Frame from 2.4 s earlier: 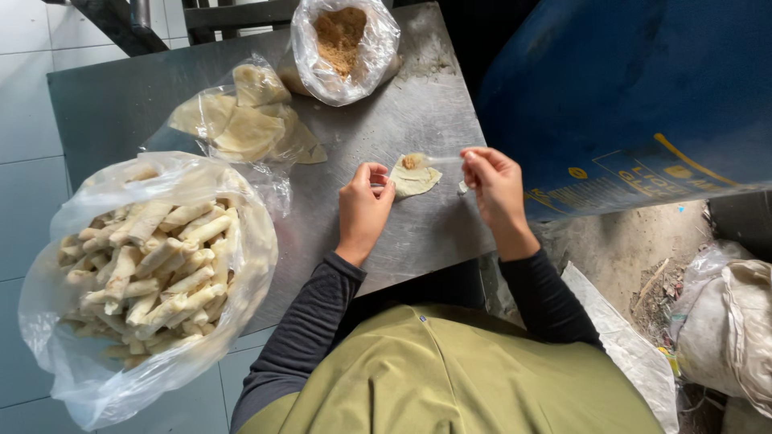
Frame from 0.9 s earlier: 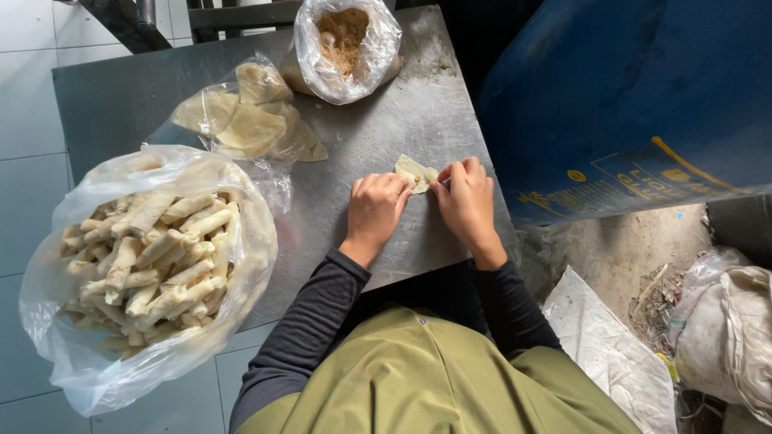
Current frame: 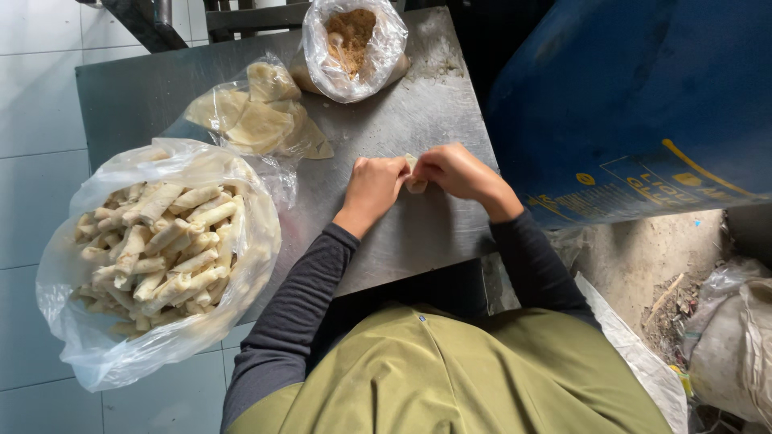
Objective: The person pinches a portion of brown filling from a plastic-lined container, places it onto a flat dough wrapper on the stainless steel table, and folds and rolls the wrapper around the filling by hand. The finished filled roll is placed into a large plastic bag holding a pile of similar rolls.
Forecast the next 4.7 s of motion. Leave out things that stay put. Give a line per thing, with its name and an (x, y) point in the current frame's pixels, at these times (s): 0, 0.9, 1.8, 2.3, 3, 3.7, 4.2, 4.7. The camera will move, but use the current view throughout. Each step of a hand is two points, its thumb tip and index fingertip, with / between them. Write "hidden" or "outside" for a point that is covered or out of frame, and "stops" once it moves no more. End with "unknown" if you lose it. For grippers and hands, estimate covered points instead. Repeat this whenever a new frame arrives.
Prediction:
dough wrapper with brown filling: (414, 175) (410, 169) (408, 168) (406, 156) hidden hidden hidden hidden
stack of dough wrappers: (262, 125) (262, 125) (262, 125) (262, 125) (262, 125) (278, 134) (346, 143) (524, 157)
left hand: (409, 174)/(404, 174) (412, 186)/(405, 180) (408, 172)/(405, 168) (396, 145)/(389, 133) (373, 166)/(363, 153) (363, 203)/(359, 192) (350, 161)/(354, 141) (397, 167)/(388, 149)
right hand: (417, 174)/(415, 173) (416, 178)/(422, 170) (419, 179)/(418, 167) (404, 147)/(415, 137) (142, 292)/(125, 277) (286, 133)/(289, 115) (357, 150)/(353, 114) (519, 159)/(523, 150)

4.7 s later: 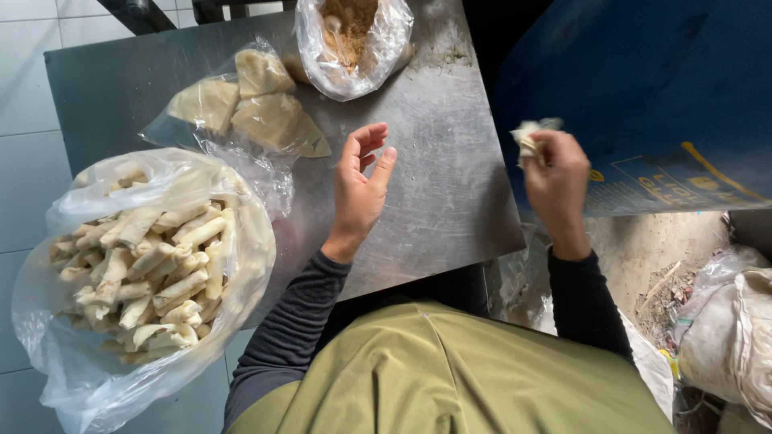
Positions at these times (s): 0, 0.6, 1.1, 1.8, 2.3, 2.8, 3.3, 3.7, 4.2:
stack of dough wrappers: (531, 141) (407, 141) (391, 133) (381, 125) (380, 135) (381, 140) (380, 124) (377, 126) (383, 134)
left hand: (395, 153)/(386, 132) (389, 143)/(406, 133) (393, 148)/(389, 122) (388, 132)/(382, 113) (376, 133)/(376, 120) (378, 137)/(380, 125) (375, 136)/(386, 116) (386, 143)/(387, 116) (375, 135)/(386, 120)
right hand: (525, 144)/(530, 134) (419, 124)/(425, 115) (407, 132)/(411, 120) (392, 141)/(395, 133) (448, 82)/(443, 71) (435, 91)/(425, 84) (394, 143)/(394, 123) (389, 145)/(391, 133) (416, 106)/(411, 101)

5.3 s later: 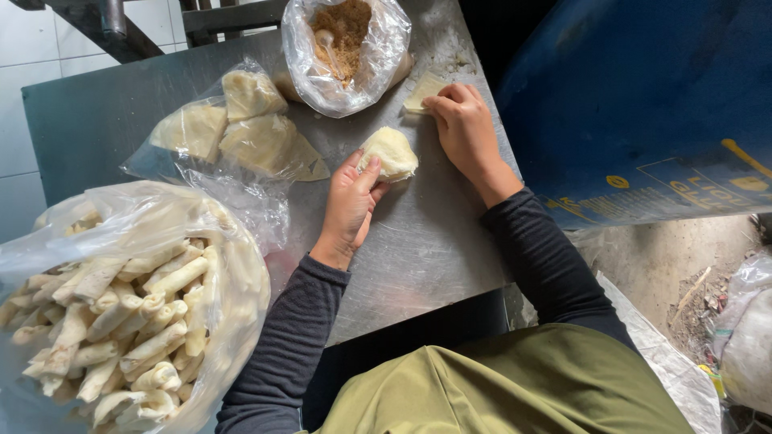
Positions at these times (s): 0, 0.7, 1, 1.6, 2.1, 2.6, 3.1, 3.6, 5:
stack of dough wrappers: (390, 156) (384, 151) (374, 152) (382, 157) (384, 156) (391, 152) stops
thin dough wrapper: hidden hidden hidden hidden hidden hidden hidden (475, 64) (434, 102)
left hand: (375, 157)/(386, 143) (392, 159)/(394, 139) (385, 156)/(386, 142) (377, 154)/(384, 144) (378, 153)/(385, 144) (371, 148)/(392, 140) (387, 156)/(389, 137) (385, 157)/(388, 139) (398, 166)/(395, 138)
right hand: (429, 108)/(425, 101) (401, 157)/(400, 151) (391, 170)/(392, 152) (443, 110)/(435, 109) (441, 116)/(430, 112) (400, 155)/(401, 147) (399, 153)/(394, 151) (472, 82)/(467, 75) (402, 150)/(403, 143)

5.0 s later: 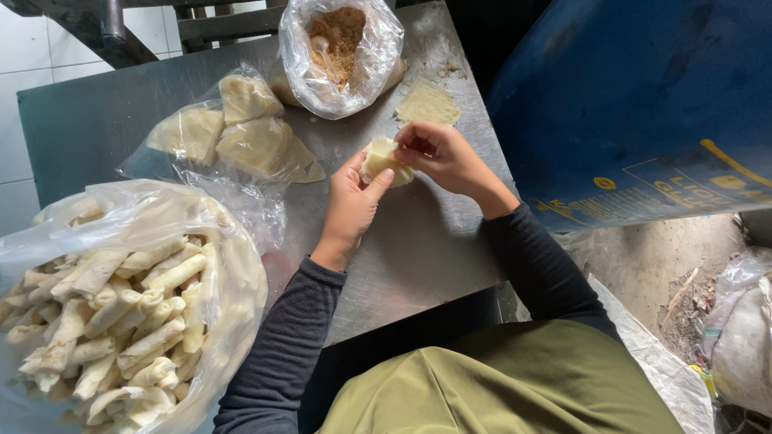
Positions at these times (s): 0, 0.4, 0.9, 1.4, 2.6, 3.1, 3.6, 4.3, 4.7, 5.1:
thin dough wrapper: hidden (448, 81) (422, 108) (430, 106) hidden hidden hidden hidden hidden hidden
left hand: (391, 170)/(389, 143) (379, 163)/(382, 145) (380, 164)/(383, 145) (372, 163)/(384, 147) (384, 173)/(382, 146) (386, 170)/(384, 143) (388, 176)/(384, 140) (372, 159)/(368, 146) (373, 160)/(370, 150) (379, 178)/(388, 141)
right hand: (395, 155)/(396, 148) (452, 102)/(447, 93) (432, 133)/(427, 131) (400, 182)/(403, 158) (438, 132)/(433, 129) (437, 144)/(433, 140) (396, 162)/(400, 152) (447, 137)/(441, 136) (442, 148)/(435, 146) (395, 180)/(400, 151)

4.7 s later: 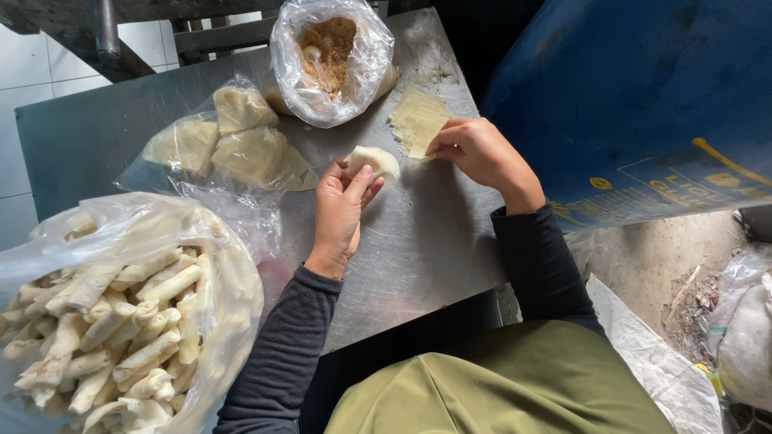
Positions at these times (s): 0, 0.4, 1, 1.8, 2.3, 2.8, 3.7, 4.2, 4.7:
stack of dough wrappers: (374, 162) (383, 159) (375, 160) (367, 166) (370, 168) (372, 172) (365, 158) (404, 194) (335, 135)
thin dough wrapper: hidden hidden hidden (429, 130) (426, 134) (434, 138) (427, 138) (428, 143) (381, 187)
left hand: (368, 167)/(365, 157) (374, 185)/(382, 147) (379, 170)/(374, 157) (366, 166)/(367, 158) (368, 165)/(370, 160) (370, 166)/(367, 160) (365, 163)/(364, 157) (409, 204)/(387, 186) (333, 150)/(319, 145)
right hand: (436, 153)/(429, 151) (390, 186)/(394, 157) (390, 162)/(388, 154) (437, 113)/(431, 112) (435, 112)/(429, 114) (437, 115)/(433, 111) (423, 125)/(417, 123) (433, 119)/(426, 120) (383, 177)/(372, 162)

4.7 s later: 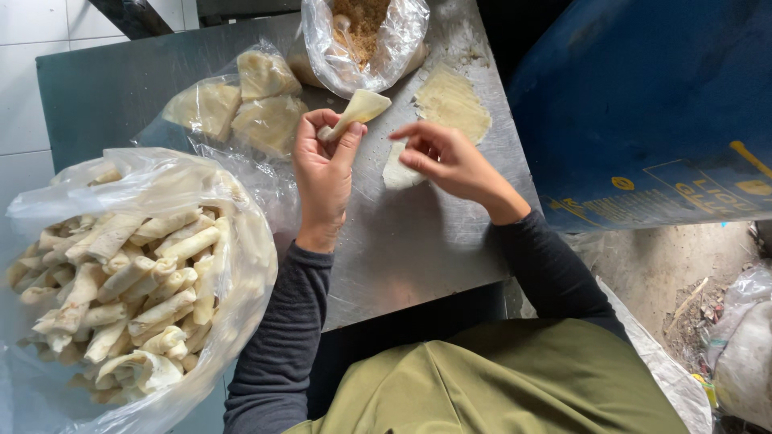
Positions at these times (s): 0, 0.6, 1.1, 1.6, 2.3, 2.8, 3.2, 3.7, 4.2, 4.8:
clear plastic spoon: (341, 24) (341, 24) (341, 24) (341, 24) (341, 24) (341, 24) (341, 24) (341, 24) (360, 18) (382, 10)
stack of dough wrappers: (359, 111) (404, 166) (408, 166) (416, 164) (414, 164) (408, 168) (411, 164) (416, 162) stops
left hand: (356, 126)/(342, 120) (396, 166)/(381, 140) (398, 170)/(389, 145) (395, 172)/(393, 170) (406, 197)/(403, 186) (407, 196)/(405, 192) (404, 192)/(404, 188) (404, 177)/(388, 172) (405, 177)/(384, 168) (408, 171)/(396, 158)
right hand: (404, 158)/(393, 143) (419, 156)/(422, 150) (423, 161)/(426, 153) (507, 59)/(473, 42) (446, 160)/(404, 155) (429, 158)/(397, 138) (448, 167)/(411, 147) (386, 66)/(378, 39) (338, 11)/(339, 0) outside

